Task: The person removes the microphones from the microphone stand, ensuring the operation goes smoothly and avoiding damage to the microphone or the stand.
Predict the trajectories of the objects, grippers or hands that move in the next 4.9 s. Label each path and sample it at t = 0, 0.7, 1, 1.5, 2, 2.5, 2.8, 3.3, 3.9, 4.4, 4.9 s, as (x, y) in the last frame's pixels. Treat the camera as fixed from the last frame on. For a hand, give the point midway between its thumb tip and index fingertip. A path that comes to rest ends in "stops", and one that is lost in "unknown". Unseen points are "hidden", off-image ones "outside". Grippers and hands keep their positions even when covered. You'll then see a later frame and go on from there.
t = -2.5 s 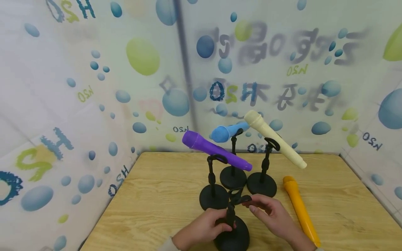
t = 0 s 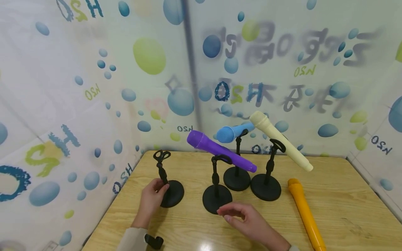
black microphone stand: (165, 179) (165, 166) (164, 164) stops
black microphone stand: (216, 185) (216, 185) (216, 185) (216, 185) (216, 185) (216, 185) (216, 185) (216, 184) (218, 190) (221, 194) (227, 200)
purple microphone: (220, 151) (220, 151) (220, 151) (220, 151) (220, 151) (220, 151) (220, 151) (220, 151) (224, 156) (227, 160) (235, 165)
left hand: (164, 183) (163, 169) (162, 166) (162, 165) (164, 173) (198, 184) (210, 186) (218, 190) (221, 195) (223, 199) (229, 206)
right hand: (218, 213) (221, 215) (222, 215) (223, 215) (224, 215) (232, 213) (239, 212) (254, 213) (260, 210) (257, 209) (254, 207)

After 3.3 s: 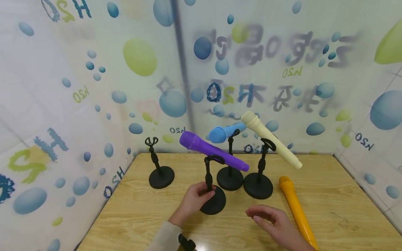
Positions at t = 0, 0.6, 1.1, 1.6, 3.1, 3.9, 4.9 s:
black microphone stand: (209, 185) (212, 190) (215, 194) (221, 199) (235, 209) (240, 212) (240, 212)
purple microphone: (213, 151) (216, 156) (220, 160) (228, 165) (243, 175) (249, 179) (245, 179)
left hand: (212, 190) (214, 195) (216, 199) (223, 206) (237, 216) (241, 220) (242, 222)
right hand: (247, 211) (253, 208) (250, 207) (247, 205) (238, 170) (232, 175) (227, 175)

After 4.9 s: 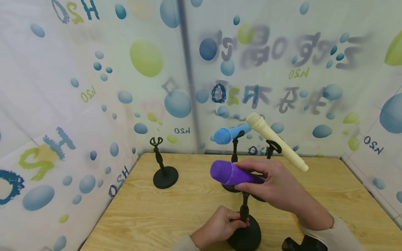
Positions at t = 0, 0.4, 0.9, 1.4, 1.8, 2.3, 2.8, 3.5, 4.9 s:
purple microphone: (251, 181) (242, 178) (239, 176) (238, 175) (238, 171) (234, 168) (230, 168) (228, 166) (223, 165)
right hand: (232, 176) (224, 174) (219, 173) (217, 171) (218, 167) (215, 164) (209, 163) (207, 161) (200, 160)

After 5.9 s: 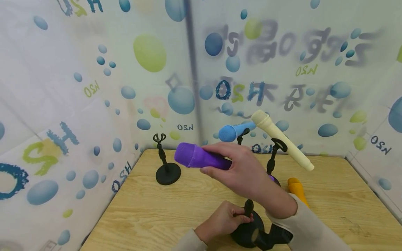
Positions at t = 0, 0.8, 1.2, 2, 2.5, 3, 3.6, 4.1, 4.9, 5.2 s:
purple microphone: (224, 163) (218, 163) (232, 161) (253, 166) (263, 169) (271, 172) (280, 179) (292, 184) (300, 196) (303, 201)
right hand: (199, 159) (192, 160) (206, 157) (229, 160) (239, 162) (248, 165) (260, 166) (271, 170) (281, 176) (284, 180)

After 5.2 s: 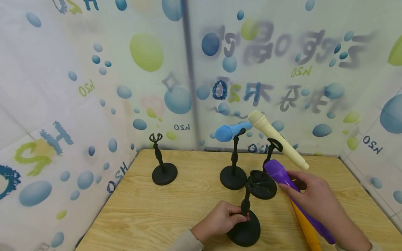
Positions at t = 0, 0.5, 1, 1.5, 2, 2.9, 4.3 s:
purple microphone: (298, 200) (304, 208) (308, 209) (313, 210) (315, 211) (315, 211) (316, 214)
right hand: (280, 180) (286, 185) (293, 186) (299, 188) (303, 190) (306, 192) (310, 196)

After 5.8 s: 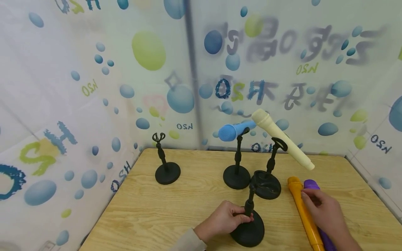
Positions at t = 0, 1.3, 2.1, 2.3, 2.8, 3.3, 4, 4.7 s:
right hand: (299, 193) (256, 196) (243, 201) (243, 201) (241, 203) (240, 207) (241, 206) (242, 204)

